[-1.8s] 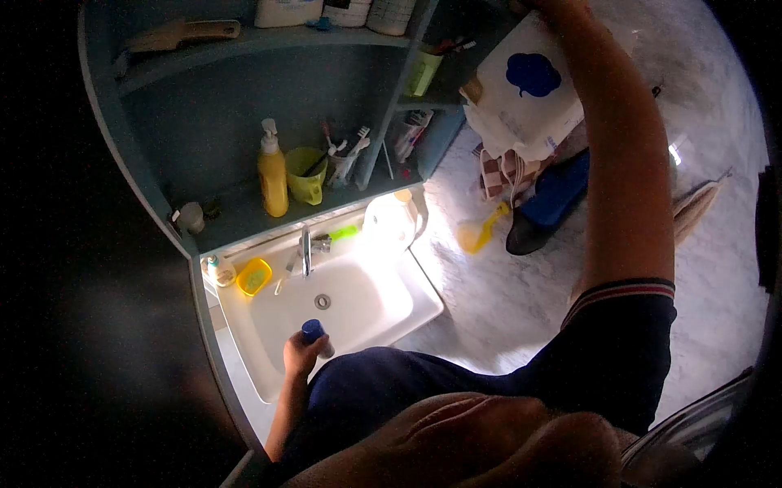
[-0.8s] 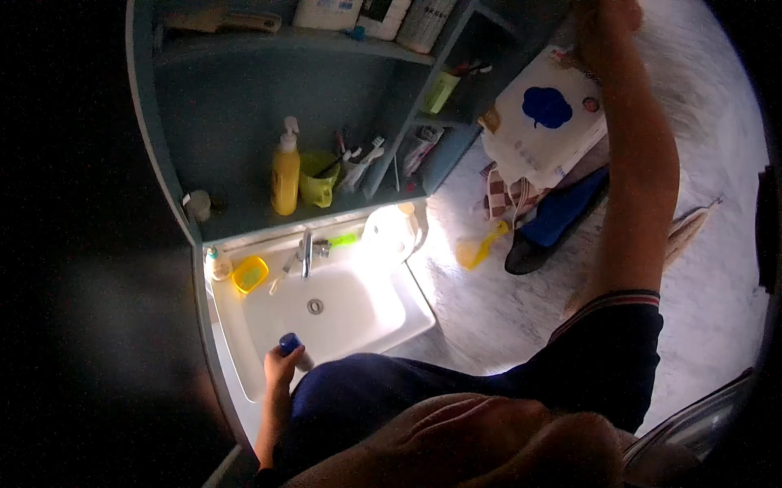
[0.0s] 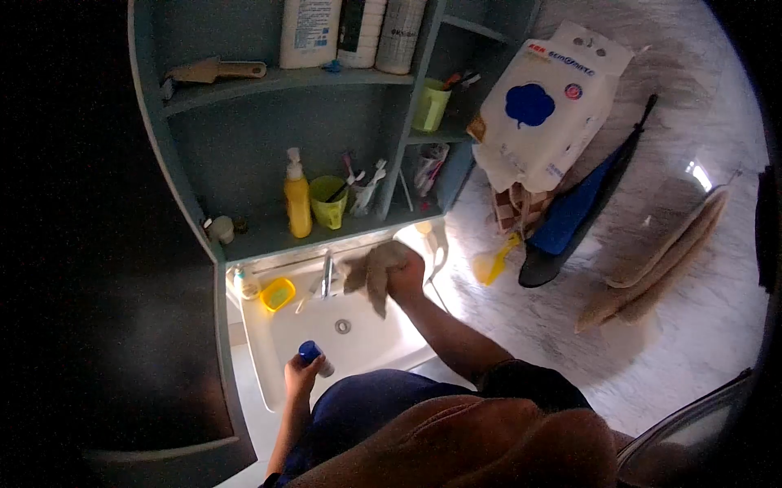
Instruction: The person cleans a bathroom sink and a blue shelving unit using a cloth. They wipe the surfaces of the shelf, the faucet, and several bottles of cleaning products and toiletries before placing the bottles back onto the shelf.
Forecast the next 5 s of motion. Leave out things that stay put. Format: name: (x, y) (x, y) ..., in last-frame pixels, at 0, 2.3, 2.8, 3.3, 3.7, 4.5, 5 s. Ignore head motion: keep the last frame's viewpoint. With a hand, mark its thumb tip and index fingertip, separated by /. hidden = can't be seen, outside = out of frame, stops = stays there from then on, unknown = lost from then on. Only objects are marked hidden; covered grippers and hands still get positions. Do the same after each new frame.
beige cleaning cloth: (373, 270) hidden (426, 354) (421, 359) stops

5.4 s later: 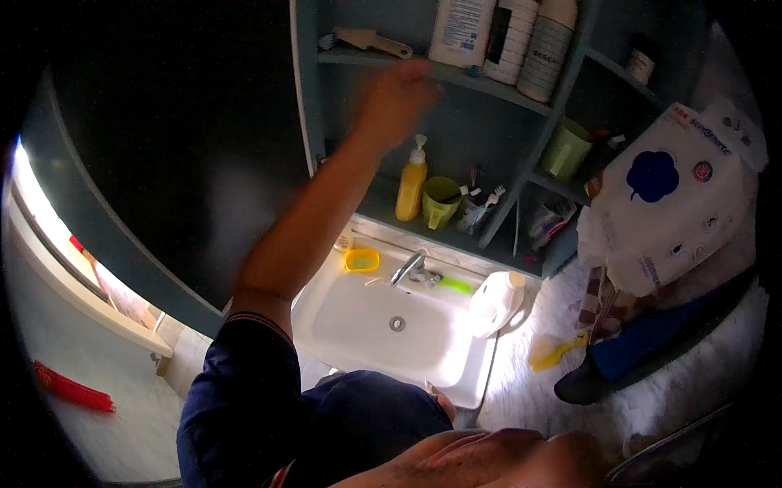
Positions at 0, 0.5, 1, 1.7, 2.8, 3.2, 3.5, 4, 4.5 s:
beige cleaning cloth: (431, 389) (432, 392) (360, 320) (313, 316) (309, 323) (316, 327) (320, 326) (314, 333) (318, 341)
wooden comb: (373, 43) (373, 43) (373, 43) (366, 36) (451, 109) (397, 318) (406, 337) (407, 361) (410, 334)
blue-handled razor: (329, 41) (329, 41) (329, 41) hidden (415, 72) (385, 311) (396, 329) (397, 355) (421, 349)
left hand: (438, 89)/(425, 72) (375, 278)/(371, 263) (355, 353)/(355, 330) (314, 333)/(313, 331) (313, 338)/(307, 340) (318, 341)/(311, 344) (324, 343)/(318, 343) (321, 347)/(316, 348) (321, 355)/(313, 356)
right hand: (429, 392)/(442, 387) (433, 393)/(443, 393) (357, 316)/(354, 311) (352, 28)/(372, 16) (402, 138)/(414, 145) (389, 325)/(396, 331) (405, 346)/(414, 348) (411, 367)/(418, 367) (412, 354)/(418, 354)

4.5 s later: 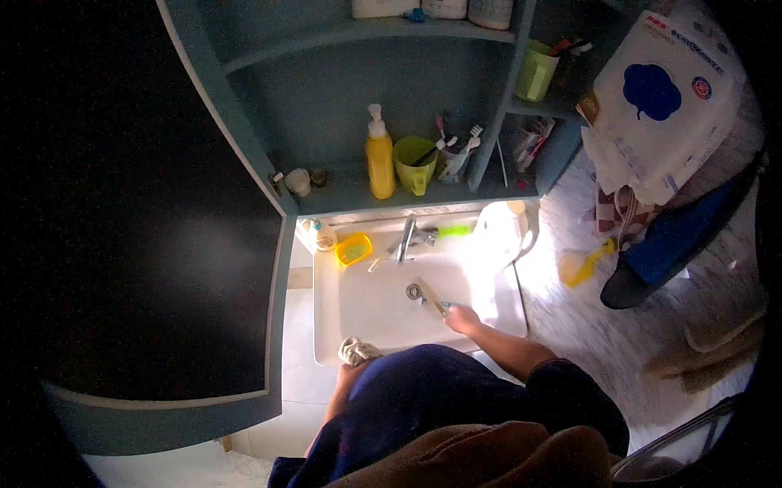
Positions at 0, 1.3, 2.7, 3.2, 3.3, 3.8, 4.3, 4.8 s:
beige cleaning cloth: (357, 351) (352, 358) (356, 355) (362, 356) (363, 357) (361, 360) (376, 311) (427, 267)
small blue plastic piece: (414, 16) (424, 16) (479, 176) (516, 205) (507, 198) (495, 225) hidden hidden
left hand: (368, 363)/(360, 367) (362, 371)/(357, 374) (365, 365)/(355, 371) (366, 366)/(357, 373) (367, 366)/(358, 375) (367, 373)/(357, 382) (385, 327)/(378, 328) (436, 301)/(433, 287)
right hand: (446, 318)/(451, 315) (427, 9)/outside (490, 176)/(483, 179) (520, 207)/(522, 208) (509, 202)/(514, 201) (495, 232)/(496, 225) (421, 319)/(418, 301) (439, 289)/(434, 257)

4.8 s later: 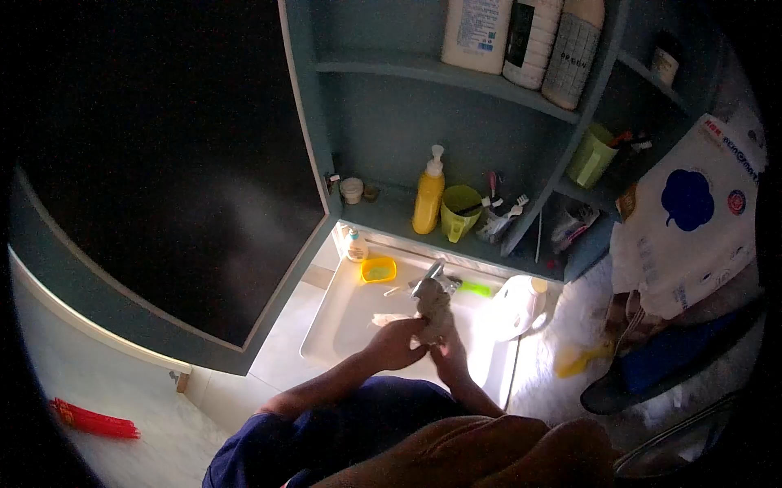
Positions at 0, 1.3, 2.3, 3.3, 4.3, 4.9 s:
beige cleaning cloth: (433, 312) (471, 350) (456, 336) (452, 350) (454, 358) (448, 354)
flat white bottle with blue cap: (477, 32) (473, 30) (412, 267) (332, 301) (333, 273) (334, 280)
left hand: (429, 347)/(431, 333) (487, 15)/(463, 9) (410, 292)/(387, 260) (342, 310)/(330, 302) (344, 280)/(331, 279) (345, 324)/(339, 314)
right hand: (434, 337)/(443, 306) (491, 347)/(480, 338) (474, 333)/(462, 324) (468, 345)/(458, 340) (469, 352)/(459, 349) (462, 350)/(454, 351)

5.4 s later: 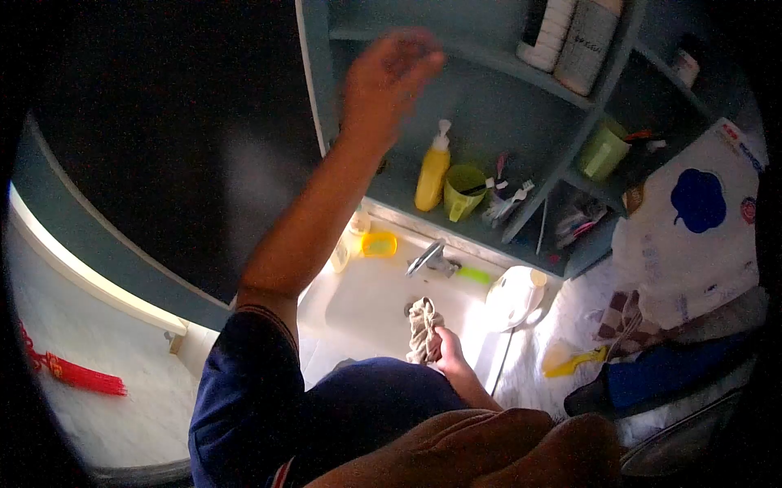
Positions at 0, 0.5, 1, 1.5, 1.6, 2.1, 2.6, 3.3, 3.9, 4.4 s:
beige cleaning cloth: (423, 329) (436, 341) (439, 344) (444, 346) (445, 347) (436, 344) (438, 347) (429, 347) (436, 359) (437, 361)
white bottle with black label: (546, 32) (543, 41) (520, 31) (363, 264) (344, 275) (314, 277) stops
tall grey bottle with beige top: (588, 44) (588, 44) (588, 44) (588, 44) (588, 44) (588, 44) (588, 44) (588, 44) (585, 67) (582, 64)
left hand: (439, 63)/(425, 41) (578, 2)/outside outside (367, 281)/(350, 252) (350, 287)/(336, 267) (323, 284)/(306, 273) (327, 282)/(309, 272) (380, 218)/(381, 212) (628, 37)/(588, 9) (621, 41)/(582, 11)
right hand: (437, 326)/(424, 329) (449, 337)/(441, 340) (452, 343)/(443, 343) (455, 344)/(445, 342) (455, 344)/(445, 342) (447, 341)/(436, 339) (450, 344)/(438, 342) (439, 346)/(431, 346) (446, 360)/(439, 363) (446, 365)/(440, 363)

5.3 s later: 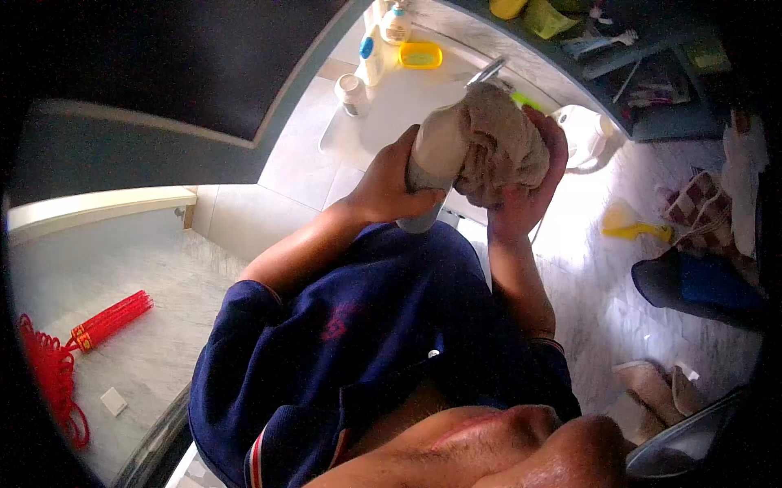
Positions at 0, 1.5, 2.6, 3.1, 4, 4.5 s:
beige cleaning cloth: (499, 146) (396, 144) (373, 172) (410, 170) (350, 157) (419, 205)
tall grey bottle with beige top: (433, 165) (376, 175) (399, 224) (394, 193) (376, 227) (374, 176)
left hand: (444, 194)/(435, 131) (360, 172)/(361, 161) (372, 237)/(418, 201) (394, 208)/(373, 178) (354, 195)/(365, 143) (344, 159)/(379, 145)
right hand: (518, 177)/(548, 117) (387, 174)/(393, 158) (392, 184)/(384, 142) (404, 182)/(396, 174) (357, 192)/(376, 144) (417, 220)/(412, 210)

